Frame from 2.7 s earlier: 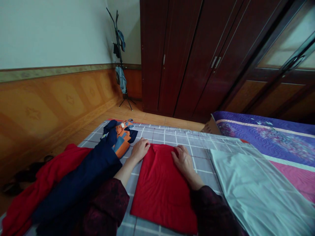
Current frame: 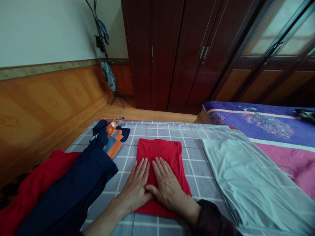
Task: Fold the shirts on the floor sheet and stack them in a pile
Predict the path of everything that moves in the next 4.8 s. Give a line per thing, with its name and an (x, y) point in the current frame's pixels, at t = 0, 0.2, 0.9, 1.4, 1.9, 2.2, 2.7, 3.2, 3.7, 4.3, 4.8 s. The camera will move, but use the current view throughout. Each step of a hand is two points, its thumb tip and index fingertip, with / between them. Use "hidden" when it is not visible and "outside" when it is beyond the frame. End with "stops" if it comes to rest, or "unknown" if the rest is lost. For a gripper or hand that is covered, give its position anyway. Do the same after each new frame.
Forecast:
left hand: (153, 190)/(152, 164) (155, 193)/(152, 164) (156, 192)/(154, 165) (155, 193)/(154, 167) (156, 193)/(154, 166) (156, 192)/(154, 166) (155, 193)/(154, 166) (158, 201)/(157, 169) (158, 203)/(157, 172) (179, 159)/(181, 155) (171, 149)/(176, 147)
right hand: (151, 185)/(155, 161) (169, 172)/(176, 156) (147, 171)/(148, 153) (139, 167)/(137, 154) (155, 167)/(155, 150) (165, 190)/(165, 165) (168, 230)/(168, 191) (169, 215)/(168, 181) (167, 157)/(171, 145) (192, 202)/(191, 202) (190, 211)/(190, 212)

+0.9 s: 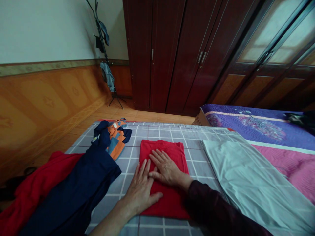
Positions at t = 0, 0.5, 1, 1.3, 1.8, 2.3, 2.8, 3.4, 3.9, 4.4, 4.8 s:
plain red folded shirt: (163, 178) (163, 178) (163, 178) (163, 178) (163, 178) (163, 178) (163, 178) (163, 178) (167, 181) (169, 184) (172, 193)
left hand: (160, 193)/(158, 166) (159, 194)/(158, 168) (160, 194)/(157, 167) (160, 193)/(158, 167) (159, 194)/(158, 167) (163, 202)/(162, 170) (162, 204)/(161, 173) (183, 160)/(184, 156) (174, 150)/(178, 148) (180, 154)/(183, 153) (170, 160)/(171, 163)
right hand: (152, 172)/(151, 154) (143, 168)/(140, 155) (159, 168)/(158, 151) (170, 191)/(169, 166) (175, 230)/(174, 191) (175, 216)/(173, 182) (170, 158)/(174, 146) (197, 202)/(195, 202) (195, 211)/(195, 212) unknown

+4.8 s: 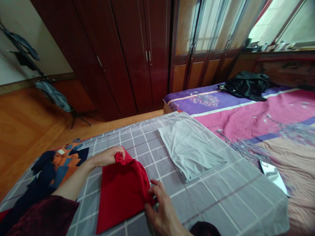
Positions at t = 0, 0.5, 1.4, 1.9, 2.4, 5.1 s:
plain red folded shirt: (123, 190) (123, 188) (220, 121) (198, 143) (194, 144) (162, 138)
red shirt with printed graphic: (3, 215) (3, 215) hidden hidden hidden outside
left hand: (122, 160)/(123, 162) (122, 154)/(124, 155) (188, 108)/(185, 106) (170, 127)/(169, 124) (167, 131)/(170, 127) outside
right hand: (151, 209)/(147, 196) (147, 197)/(145, 193) (234, 148)/(230, 145) (200, 169)/(193, 168) (192, 176)/(187, 173) unknown

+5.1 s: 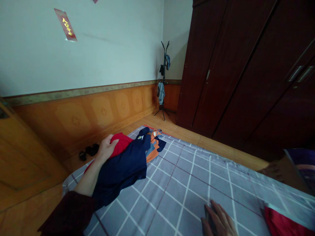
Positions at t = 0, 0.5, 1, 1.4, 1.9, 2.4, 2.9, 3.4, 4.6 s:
red shirt with printed graphic: (116, 146) (114, 113) (195, 203) (192, 200) (181, 189) (181, 188) (184, 190) (186, 193) (184, 199)
left hand: (119, 139)/(119, 139) (105, 94)/(105, 92) (171, 153)/(171, 150) (169, 174)/(171, 171) (180, 203)/(186, 195) (182, 186)/(183, 183) (182, 188)/(181, 183) (185, 201)/(190, 208) (190, 172)/(198, 175)

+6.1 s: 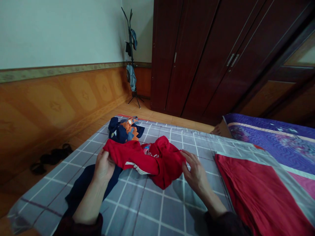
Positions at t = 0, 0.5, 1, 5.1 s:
red shirt with printed graphic: (149, 160) (148, 162) (166, 168) (168, 166)
left hand: (113, 145)/(113, 144) (112, 147)/(110, 146) (115, 149)/(112, 145) (149, 125)/(149, 123)
right hand: (184, 164)/(178, 152) (185, 167)/(178, 160) (250, 186)/(248, 181) (201, 137)/(202, 138)

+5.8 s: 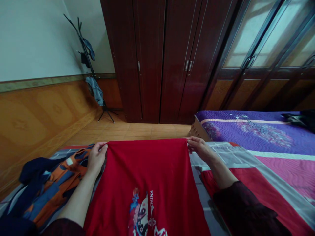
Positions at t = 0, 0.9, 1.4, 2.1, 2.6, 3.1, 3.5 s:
left hand: (107, 145)/(107, 145) (107, 151)/(106, 155) (111, 152)/(110, 150) (108, 153)/(106, 150) (110, 150)/(109, 149) (108, 148)/(107, 148) (113, 152)/(108, 148)
right hand: (186, 141)/(185, 142) (183, 145)/(181, 144) (179, 151)/(180, 152) (182, 171)/(177, 166) (181, 144)/(185, 153) (183, 144)/(184, 147) (183, 145)/(185, 145)

